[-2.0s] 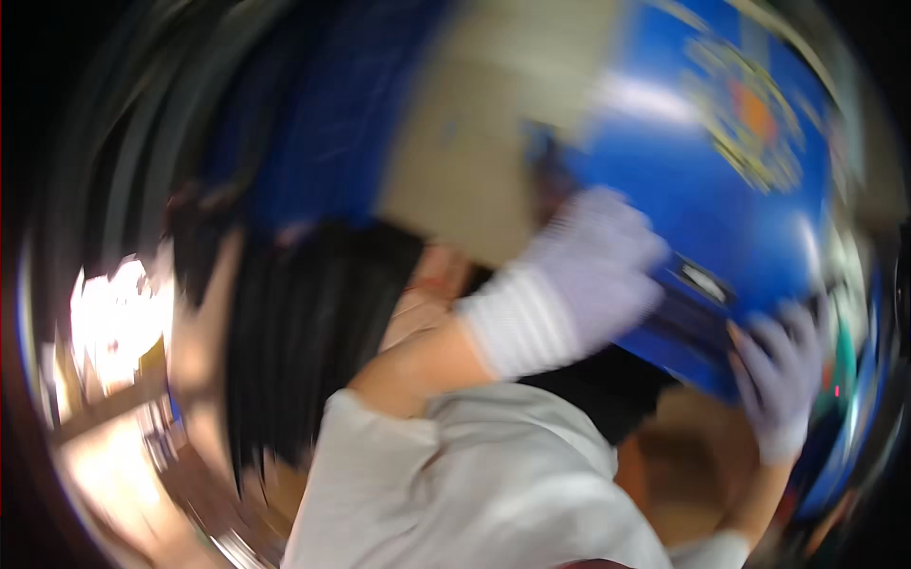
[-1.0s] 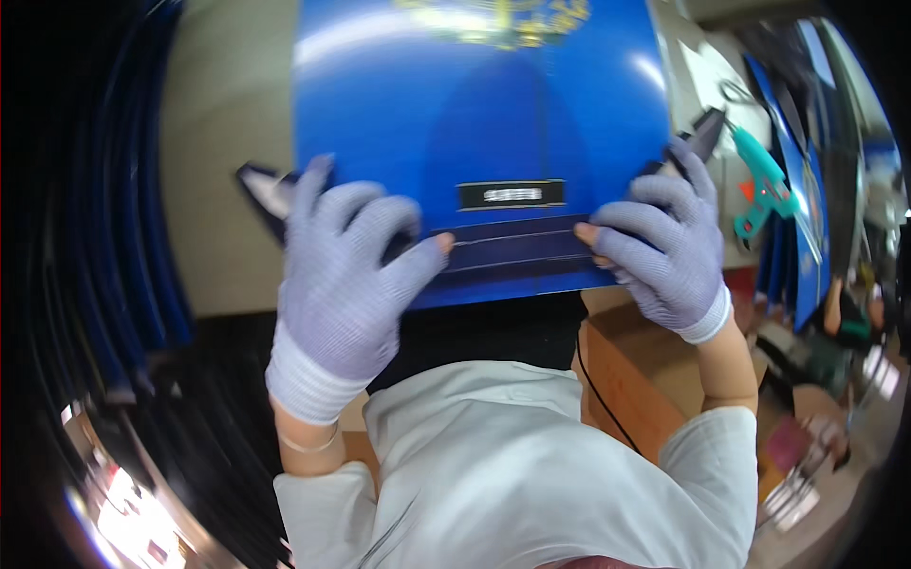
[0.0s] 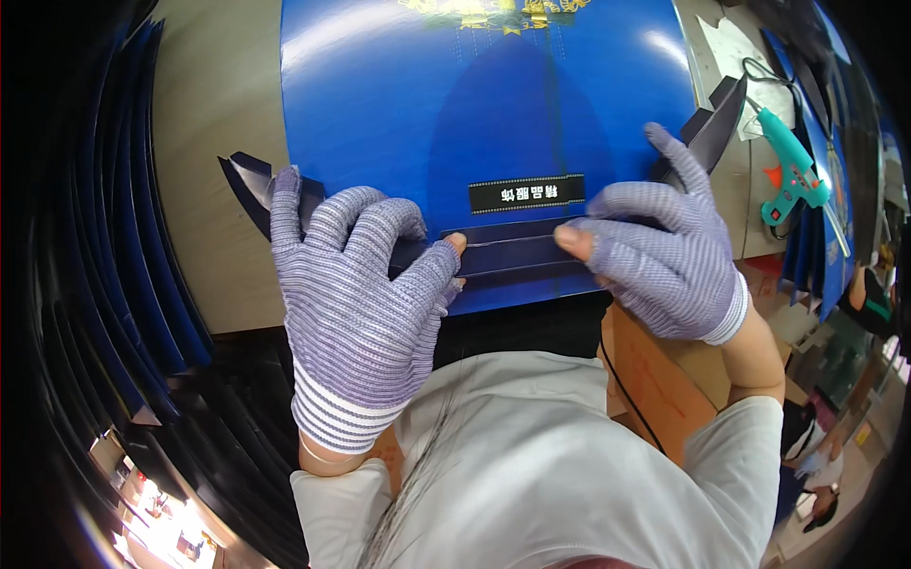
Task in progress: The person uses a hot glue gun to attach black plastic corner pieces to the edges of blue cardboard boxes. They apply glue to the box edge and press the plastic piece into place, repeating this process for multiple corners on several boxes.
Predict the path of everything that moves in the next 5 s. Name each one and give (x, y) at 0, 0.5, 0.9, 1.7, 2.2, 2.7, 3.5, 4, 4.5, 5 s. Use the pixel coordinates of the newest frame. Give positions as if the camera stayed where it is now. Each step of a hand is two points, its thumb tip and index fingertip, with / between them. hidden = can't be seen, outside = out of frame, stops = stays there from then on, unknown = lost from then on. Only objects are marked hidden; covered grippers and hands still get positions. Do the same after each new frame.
dark collar strip: (510, 253) (530, 250) (403, 259) (529, 300) (527, 282) (533, 292) (538, 275) (541, 277) (550, 280) (535, 270)
left hand: (438, 278)/(440, 251) (438, 277)/(438, 255) (430, 285)/(426, 253) (358, 314)/(391, 276) (380, 232)/(432, 204) (421, 210)/(387, 140) (436, 188)/(434, 135) (441, 186)/(443, 135) (454, 180)/(442, 136) (482, 107)/(458, 94)
right hand: (597, 260)/(559, 235) (638, 244)/(612, 233) (495, 265)/(460, 257) (674, 264)/(661, 247) (647, 223)/(602, 194) (634, 198)/(661, 132) (496, 87)/(463, 66) (487, 108)/(454, 88) (752, 203)/(772, 177) (586, 126)/(599, 99)

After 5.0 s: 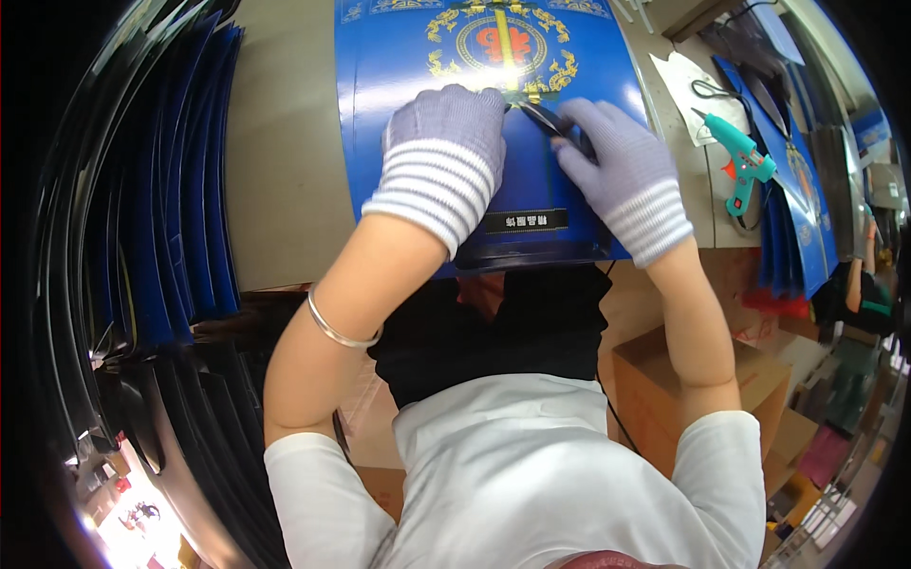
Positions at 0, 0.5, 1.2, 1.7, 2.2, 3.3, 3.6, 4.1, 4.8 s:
dark collar strip: (530, 256) (526, 260) (525, 262) (528, 270) (528, 273) (486, 270) (497, 260) (508, 261) (517, 261)
teal hot glue gun: (743, 154) (743, 154) (743, 154) (743, 154) (732, 148) (555, 231) (576, 173) (588, 150) (576, 180)
left hand: (487, 129)/(470, 121) (500, 118)/(477, 116) (465, 160)/(462, 121) (457, 179)/(472, 142) (384, 184)/(381, 139) (372, 196)/(362, 148) (373, 199)/(363, 147) (382, 196)/(377, 148) (393, 196)/(385, 147)
right hand: (561, 139)/(569, 119) (519, 113)/(531, 103) (560, 143)/(548, 113) (574, 161)/(561, 128) (720, 171)/(726, 161) (543, 283)/(557, 225) (551, 215)/(578, 186) (559, 196)/(590, 164) (554, 225)/(573, 179)

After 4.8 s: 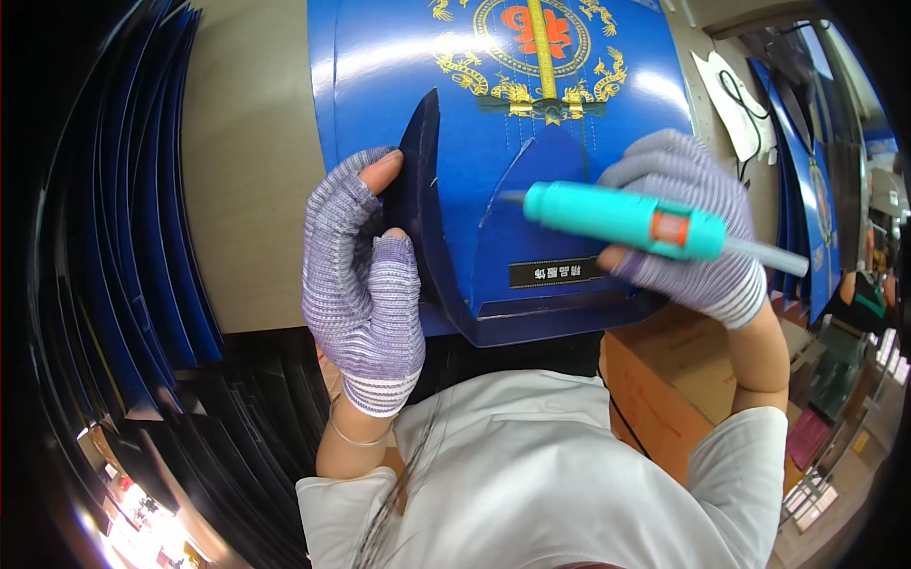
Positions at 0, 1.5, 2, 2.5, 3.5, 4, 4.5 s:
teal hot glue gun: (629, 220) (673, 152) (691, 153) (671, 162) (661, 149) (703, 209) (711, 238)
left hand: (397, 229)/(385, 163) (398, 228)/(390, 162) (457, 223)/(466, 154) (476, 216)/(498, 157) (479, 209)/(498, 156) (474, 208)/(494, 158) (475, 201)/(494, 153)
right hand: (591, 261)/(616, 207) (630, 181)/(665, 160) (649, 181)/(677, 152) (631, 188)/(661, 162) (624, 177)/(665, 152) (659, 236)/(701, 206) (680, 263)/(714, 238)

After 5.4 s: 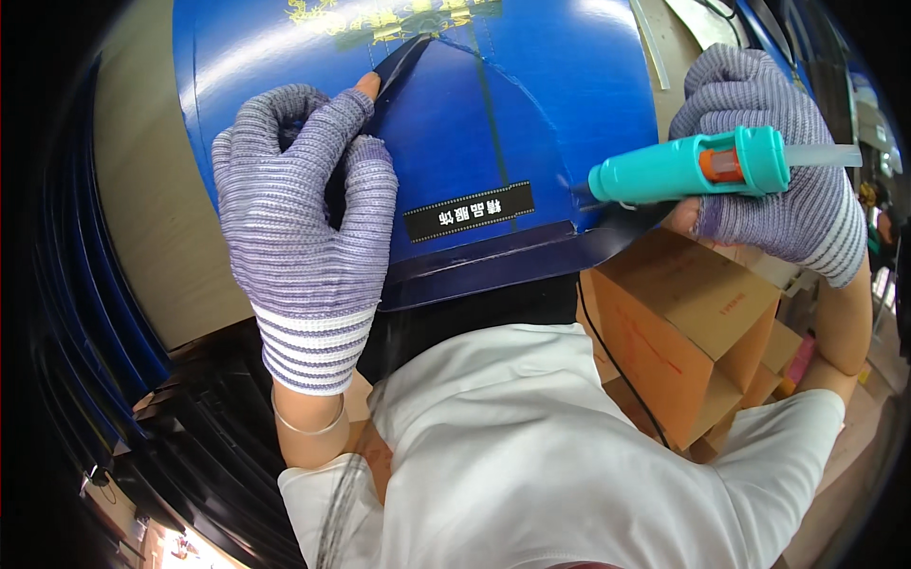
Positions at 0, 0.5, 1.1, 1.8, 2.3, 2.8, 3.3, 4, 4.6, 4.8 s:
dark collar strip: (481, 267) (493, 272) (488, 264) (476, 253) (473, 250) (485, 254) (489, 259) (505, 251) (504, 257) (504, 248)
teal hot glue gun: (690, 168) (690, 166) outside (744, 42) (756, 53) stops
left hand: (360, 149)/(366, 86) (356, 154)/(365, 96) (357, 154)/(367, 91) (346, 154)/(353, 88) (349, 147)/(353, 84) (357, 151)/(366, 85) (361, 148)/(366, 82) (393, 120)/(397, 65) stops
right hand: (672, 227)/(689, 137) (683, 239)/(670, 131) (580, 38)/(590, 7) (726, 46)/(716, 42) (663, 229)/(643, 201) (567, 141)/(569, 68) (559, 138)/(528, 73) (508, 68)/(472, 33) (501, 62)/(459, 22) (495, 68)/(457, 30)

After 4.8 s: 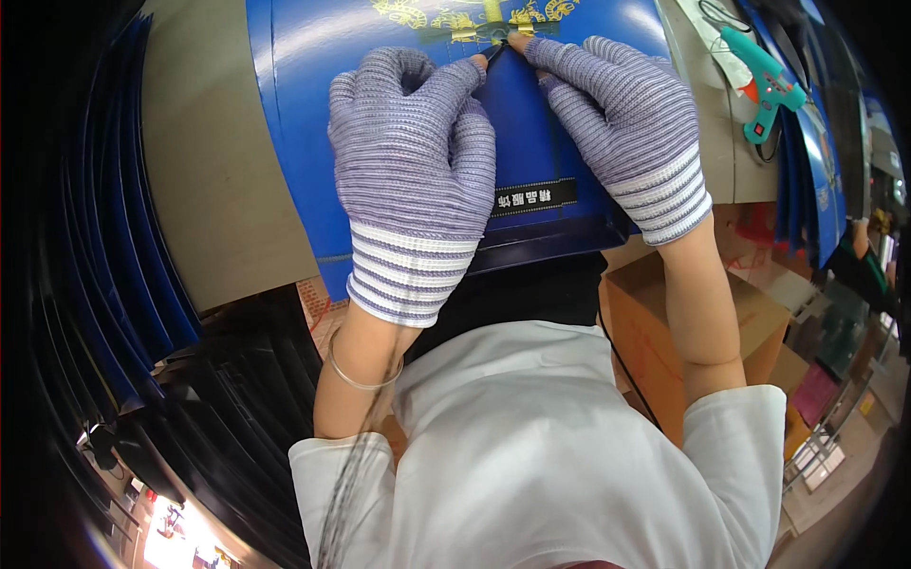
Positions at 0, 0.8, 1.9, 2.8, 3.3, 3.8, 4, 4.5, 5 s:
blue printed cardboard sheet: (477, 40) (477, 40) (505, 29) (829, 179) (817, 154) (818, 133) stops
dark collar strip: (544, 242) (527, 245) (576, 260) (750, 63) (771, 9) (782, 8) stops
teal hot glue gun: (766, 78) (766, 78) (766, 78) (766, 78) (766, 78) (766, 78) (766, 78) (830, 123) (753, 243)
dark collar strip with tan back: hidden hidden hidden hidden hidden hidden hidden (727, 97) (607, 161)
left hand: (462, 113)/(473, 73) (436, 167)/(429, 116) (389, 215)/(367, 168) (563, 73)/outside (471, 30)/outside unknown
right hand: (552, 81)/(523, 45) (595, 184)/(599, 127) (686, 108)/(713, 89) (887, 312)/(881, 292) (853, 244)/(852, 248) (826, 205)/(829, 192) (806, 174)/(806, 158) (797, 122)/(796, 110) (689, 232)/(707, 209)

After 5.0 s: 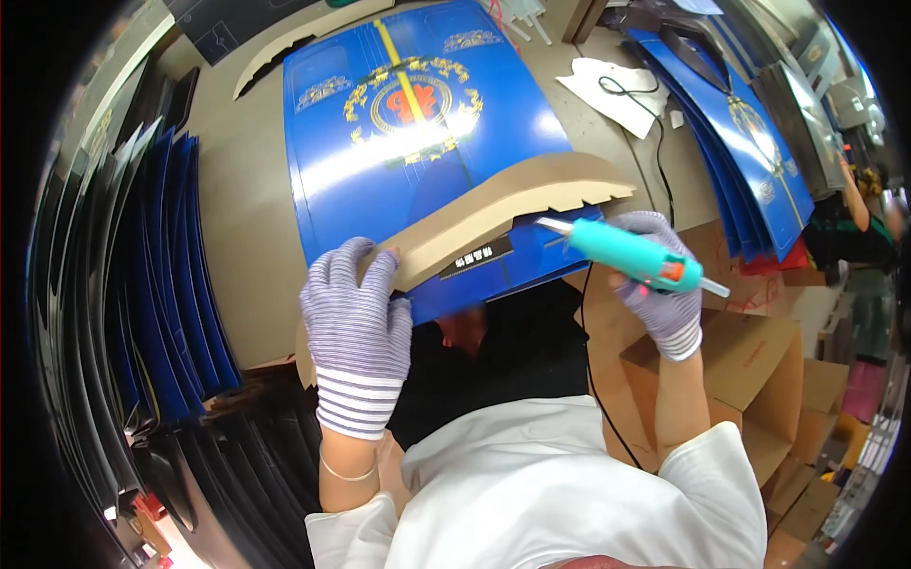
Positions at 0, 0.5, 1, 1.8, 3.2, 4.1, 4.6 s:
teal hot glue gun: (638, 256) (503, 312) (526, 303) (501, 311) (581, 264) (669, 141) (649, 145)
dark collar strip with tan back: (448, 235) (417, 255) (412, 257) (422, 248) (431, 243) (437, 260) (404, 270)
left hand: (388, 301)/(387, 257) (383, 292)/(391, 258) (383, 294)/(390, 259) (381, 298)/(386, 261) (380, 298)/(382, 266) (344, 346)/(342, 329) (346, 266)/(332, 222)
right hand: (601, 273)/(615, 249) (489, 328)/(509, 310) (505, 321)/(533, 303) (483, 329)/(517, 307) (542, 283)/(578, 278) (663, 155)/(670, 152) (528, 232)/(511, 188)

